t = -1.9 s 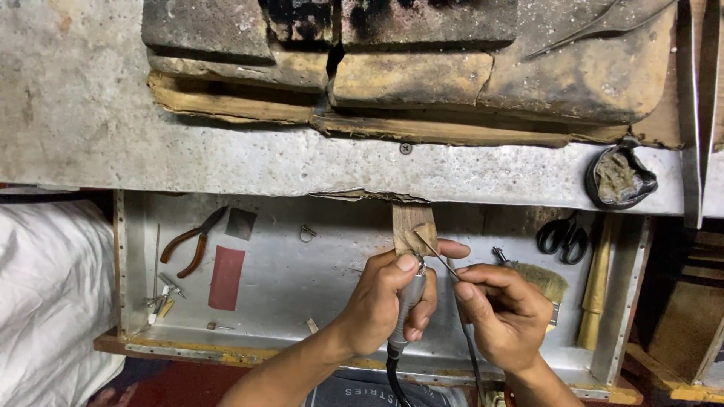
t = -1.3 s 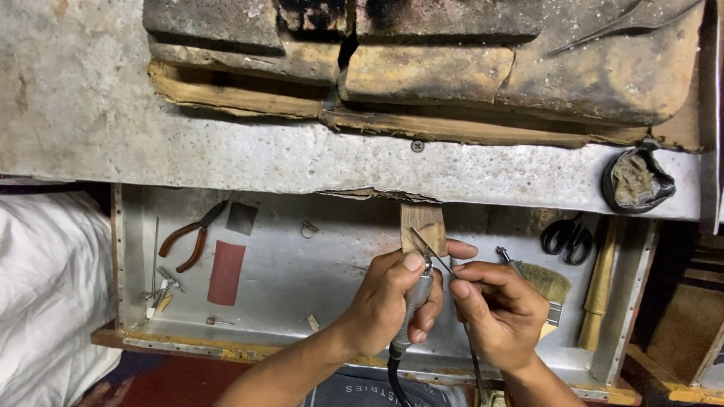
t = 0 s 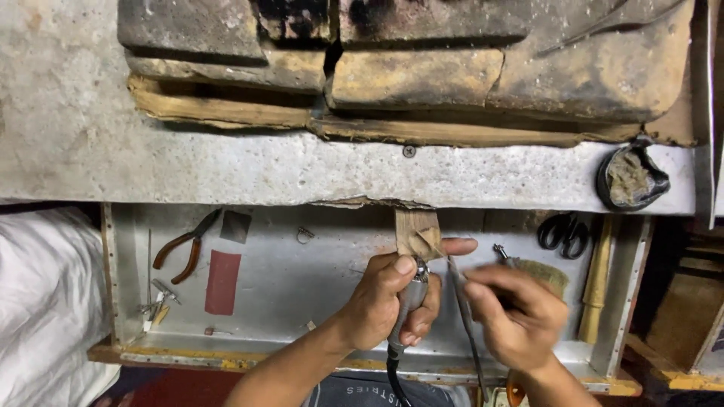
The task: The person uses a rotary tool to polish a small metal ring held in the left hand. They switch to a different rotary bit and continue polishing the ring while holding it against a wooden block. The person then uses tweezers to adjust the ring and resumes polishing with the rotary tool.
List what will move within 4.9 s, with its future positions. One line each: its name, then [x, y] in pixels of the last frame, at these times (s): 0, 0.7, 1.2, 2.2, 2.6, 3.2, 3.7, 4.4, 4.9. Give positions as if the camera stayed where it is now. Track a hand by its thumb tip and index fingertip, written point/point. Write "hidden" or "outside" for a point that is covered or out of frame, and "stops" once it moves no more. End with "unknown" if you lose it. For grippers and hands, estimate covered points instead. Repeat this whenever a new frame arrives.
silver rotary tool handpiece: [408, 308] [409, 308] [409, 313] outside outside outside outside [549, 338] [541, 357]
small metal ring: [304, 235] [304, 235] [304, 235] [304, 251] [304, 257] [333, 271] [395, 272] [389, 264] [389, 264]
thin needle file: hidden [452, 266] [492, 261] [561, 252] stops
left hand: [415, 257]/[469, 244] [416, 259]/[470, 243] [414, 260]/[468, 243] [313, 259]/[299, 234] [314, 262]/[307, 249] [339, 280]/[331, 262] [398, 277]/[388, 259] [403, 275]/[390, 252] [402, 277]/[384, 251]
right hand: [465, 282]/[467, 275] [455, 281]/[458, 269] [533, 283]/[534, 276] outside outside outside outside/[678, 378] [510, 303]/[482, 328] [520, 359]/[502, 322]

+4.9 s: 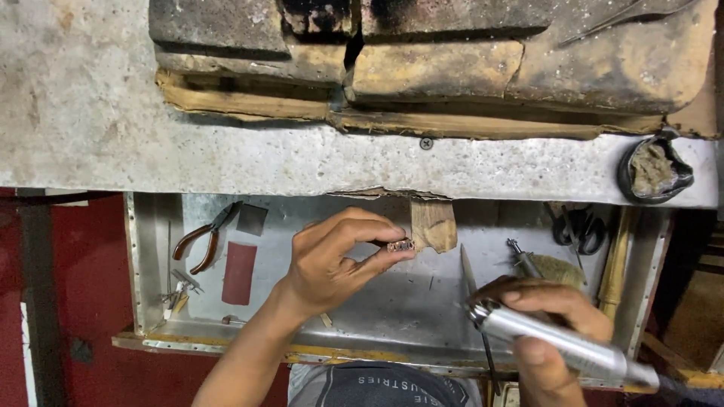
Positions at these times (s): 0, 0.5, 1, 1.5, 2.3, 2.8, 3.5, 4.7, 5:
silver rotary tool handpiece: [552, 338] [497, 330] [498, 328] [497, 324] [486, 315] [484, 311] [497, 318] stops
small metal ring: [400, 245] [407, 239] [405, 235] [398, 234] [386, 231] [382, 228] [394, 228] stops
left hand: [413, 260]/[396, 233] [410, 258]/[399, 243] [410, 251]/[395, 245] [405, 248]/[400, 244] [400, 248]/[390, 246] [398, 246]/[390, 249] [403, 245]/[392, 250] stops
right hand: [531, 339]/[512, 305] [447, 314]/[481, 287] [446, 316]/[469, 275] [445, 313]/[469, 271] [430, 301]/[463, 269] [424, 295]/[458, 268] [441, 306]/[468, 270] [444, 304]/[473, 261] [439, 294]/[459, 261]

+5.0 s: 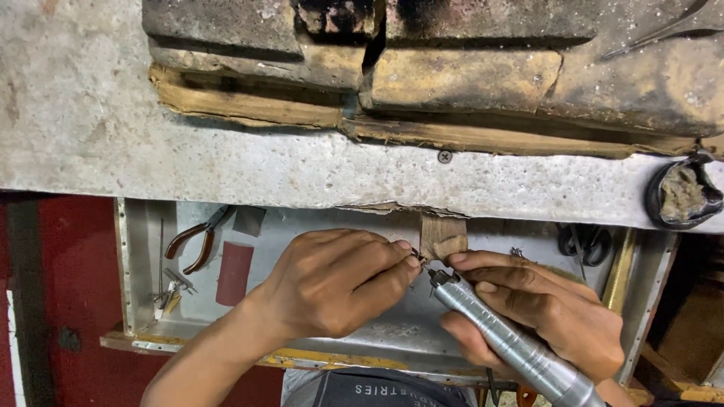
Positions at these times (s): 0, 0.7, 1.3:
right hand: [447, 311]/[468, 277] [450, 330]/[495, 286] [450, 311]/[474, 266]

